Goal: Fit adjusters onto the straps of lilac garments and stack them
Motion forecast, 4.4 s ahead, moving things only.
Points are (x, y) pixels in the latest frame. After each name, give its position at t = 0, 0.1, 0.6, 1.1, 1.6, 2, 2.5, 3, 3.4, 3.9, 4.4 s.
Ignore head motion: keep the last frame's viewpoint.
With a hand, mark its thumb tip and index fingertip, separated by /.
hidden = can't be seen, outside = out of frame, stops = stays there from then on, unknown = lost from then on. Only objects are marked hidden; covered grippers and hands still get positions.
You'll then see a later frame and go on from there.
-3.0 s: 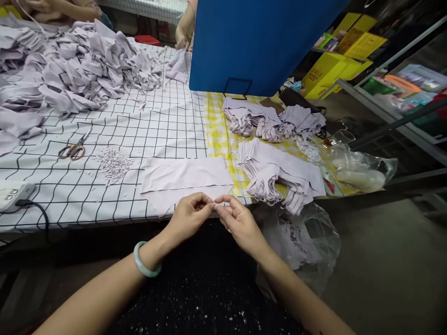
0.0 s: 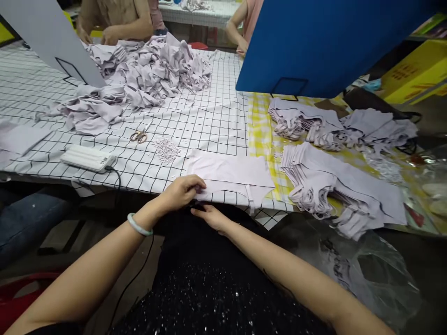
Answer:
lilac strappy garment: (227, 177) (226, 178) (222, 175) (221, 162) (222, 169) (222, 170) (223, 171) (224, 167) stops
left hand: (192, 188)/(205, 188) (189, 196)/(205, 195) (202, 205)/(210, 203) (196, 181)/(202, 179) (204, 189)/(202, 193) (206, 197)/(204, 202) (206, 182)/(211, 182) (209, 172)/(211, 175) (209, 168)/(209, 172) stops
right hand: (191, 209)/(189, 207) (192, 213)/(190, 218) (218, 201)/(210, 203) (200, 162)/(197, 166) (200, 194)/(199, 202) (208, 190)/(206, 199) (215, 183)/(215, 189) (216, 168)/(215, 174) stops

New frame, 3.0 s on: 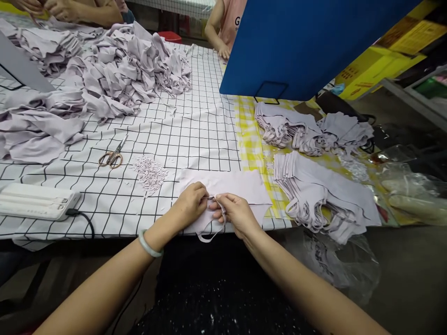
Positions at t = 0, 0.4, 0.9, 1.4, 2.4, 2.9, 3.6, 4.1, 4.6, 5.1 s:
left hand: (206, 198)/(208, 202) (205, 194)/(206, 199) (206, 195)/(207, 199) (206, 196)/(206, 200) (206, 198)/(206, 201) (206, 198)/(206, 202) (207, 199)/(206, 203) (207, 198)/(206, 202) (204, 202)/(208, 203) (190, 195)/(188, 180)

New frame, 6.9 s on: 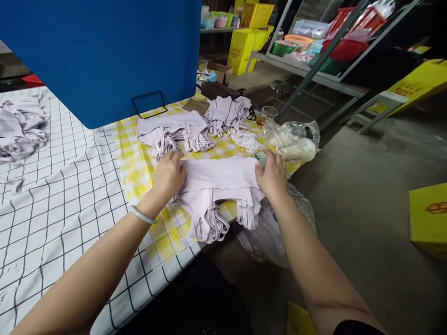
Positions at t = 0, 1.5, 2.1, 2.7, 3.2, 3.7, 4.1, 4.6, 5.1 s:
lilac strappy garment: (220, 179) (219, 180) (231, 176) stops
lilac strappy garment: hidden hidden hidden outside (58, 219) (119, 273) (123, 266) (113, 289) outside
left hand: (186, 166)/(188, 158) (206, 178)/(203, 163) (96, 228)/(85, 205) (23, 248)/outside (9, 250)/outside (51, 269)/(70, 254) (67, 252)/(78, 246) (94, 276)/(107, 270) unknown
right hand: (255, 163)/(259, 153) (235, 167)/(232, 157) (160, 193)/(151, 173) outside (79, 232)/(79, 238) (140, 275)/(142, 265) (147, 270)/(147, 271) (107, 284)/(120, 266) (139, 308)/(101, 292)

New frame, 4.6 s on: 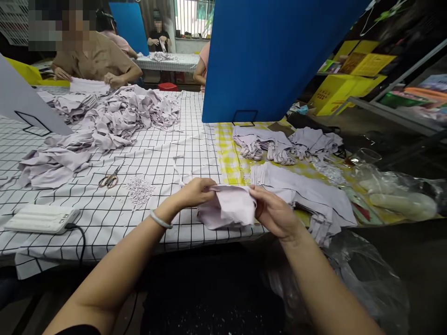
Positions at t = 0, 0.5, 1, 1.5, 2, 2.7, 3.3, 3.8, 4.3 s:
lilac strappy garment: (228, 206) (202, 214) (204, 202) (205, 211) (203, 213) (201, 214) (204, 206) (210, 210) (206, 208)
left hand: (212, 195)/(217, 197) (147, 210)/(154, 189) (155, 203)/(164, 180) (160, 214)/(166, 201) (169, 205)/(172, 198) (169, 196)/(168, 194) (220, 208)/(225, 192) (175, 202)/(171, 195) (172, 194)/(173, 181)
right hand: (245, 193)/(240, 193) (272, 210)/(254, 190) (253, 201)/(244, 174) (247, 204)/(242, 200) (249, 212)/(237, 204) (231, 190)/(237, 192) (250, 208)/(246, 203) (252, 201)/(246, 195) (247, 201)/(245, 193)

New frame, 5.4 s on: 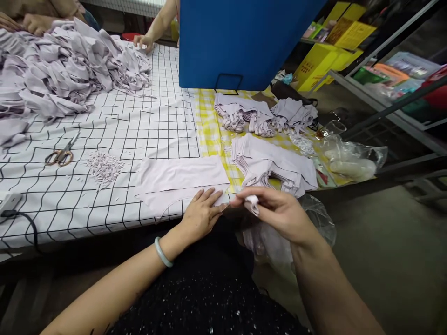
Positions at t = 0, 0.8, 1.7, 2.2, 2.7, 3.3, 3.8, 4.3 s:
lilac strappy garment: (183, 183) (181, 181) (182, 181) (182, 178) (180, 176) stops
left hand: (220, 213)/(227, 207) (204, 194)/(206, 194) (211, 212)/(214, 210) (196, 186)/(202, 185) (198, 180)/(201, 182) stops
right hand: (245, 204)/(236, 198) (204, 197)/(204, 208) (213, 212)/(210, 219) (208, 184)/(210, 192) (204, 180)/(205, 185) (204, 176)/(205, 181) (204, 175)/(204, 181) (200, 179)/(201, 184)

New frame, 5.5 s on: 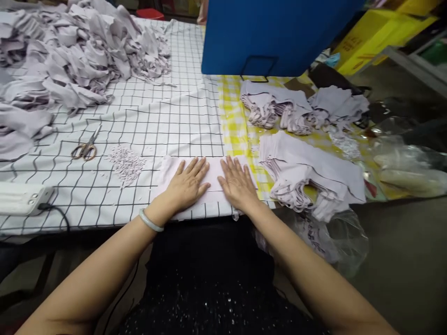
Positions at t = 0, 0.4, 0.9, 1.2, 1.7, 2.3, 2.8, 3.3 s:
lilac strappy garment: (206, 184) (209, 184) (205, 192) (201, 192) (200, 186) stops
left hand: (207, 182)/(208, 164) (177, 240)/(174, 233) (167, 284)/(174, 290) (171, 240)/(181, 228) (185, 227)/(194, 230) (188, 226)/(196, 228) (190, 229)/(194, 237) (190, 228)/(197, 232)
right hand: (219, 176)/(220, 158) (188, 192)/(180, 170) (179, 239)/(165, 231) (174, 245)/(163, 247) (182, 172)/(181, 177) (200, 160)/(197, 153) (175, 217)/(182, 223) (187, 179)/(186, 171)

